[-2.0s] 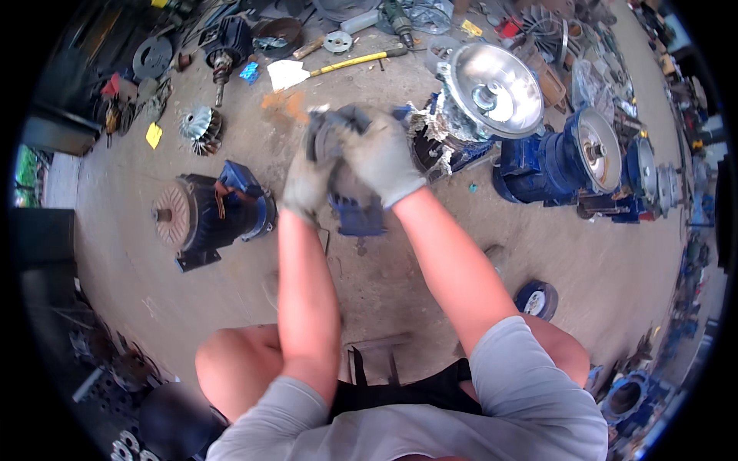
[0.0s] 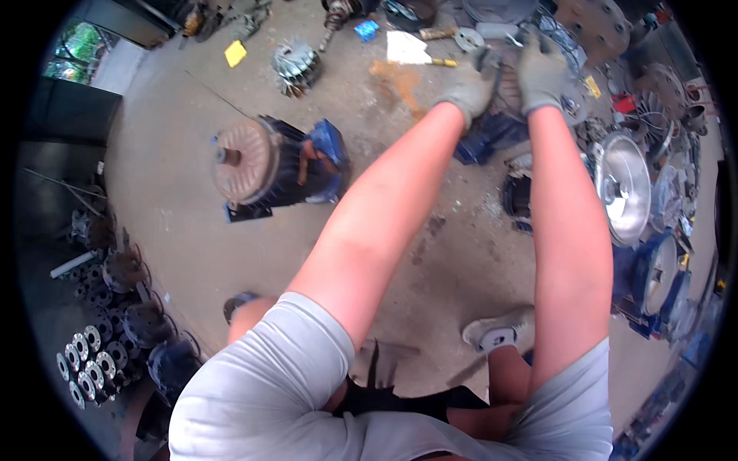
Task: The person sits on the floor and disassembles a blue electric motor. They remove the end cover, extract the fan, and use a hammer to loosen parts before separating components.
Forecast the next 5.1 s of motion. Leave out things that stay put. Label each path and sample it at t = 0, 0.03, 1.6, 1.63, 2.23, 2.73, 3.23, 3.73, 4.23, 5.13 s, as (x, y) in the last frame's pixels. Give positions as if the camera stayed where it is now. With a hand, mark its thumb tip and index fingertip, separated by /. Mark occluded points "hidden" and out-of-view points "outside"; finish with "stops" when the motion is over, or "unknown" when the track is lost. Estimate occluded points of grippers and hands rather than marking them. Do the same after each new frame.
dark blue electric motor with rusty ribbed end cover: (277, 166) (277, 166) (326, 132) (331, 133) (347, 75) (378, 51) (376, 68) stops
round blue fan cover with fan inside: (239, 307) (239, 307) (239, 307) (239, 307) (239, 307) (239, 307) (239, 307) (239, 307) (245, 312) (240, 56)
left hand: (499, 61)/(480, 49) (501, 58)/(482, 46) (252, 95)/(274, 97) (260, 82)/(280, 86) (318, 37)/(319, 30) (361, 41)/(341, 33) (262, 308)/(257, 302) (273, 344)/(279, 350) (257, 315)/(263, 306) (232, 97)/(235, 91)
right hand: (527, 32)/(529, 34) (529, 31)/(530, 34) (290, 131)/(307, 116) (293, 132)/(313, 116) (331, 23)/(350, 15) (362, 70)/(391, 43) (582, 409)/(581, 395) (544, 394)/(537, 383) (543, 408)/(540, 401) (472, 361)/(472, 364)

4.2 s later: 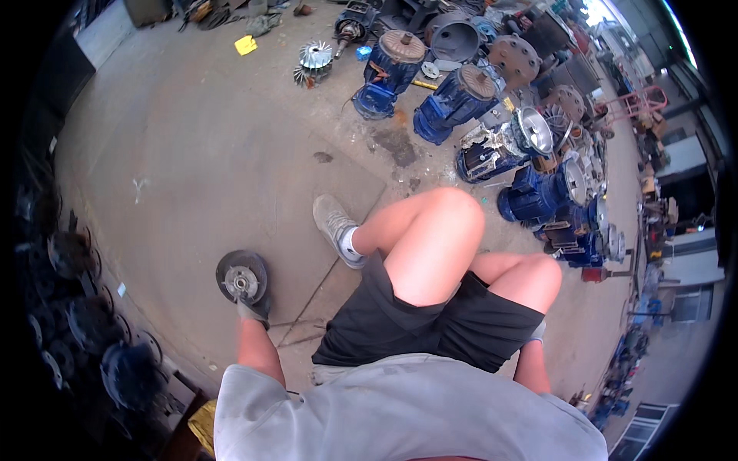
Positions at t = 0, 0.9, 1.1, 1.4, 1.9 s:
round blue fan cover with fan inside: (242, 278) (284, 39) outside (427, 17) (435, 61)
left hand: (247, 289)/(253, 280) (262, 70)/(264, 67) (317, 4)/(319, 4) (402, 10)/(403, 16) (430, 16)/(422, 15)
right hand: (539, 306)/(532, 309) (463, 293)/(462, 301) (462, 309)/(460, 318) stops

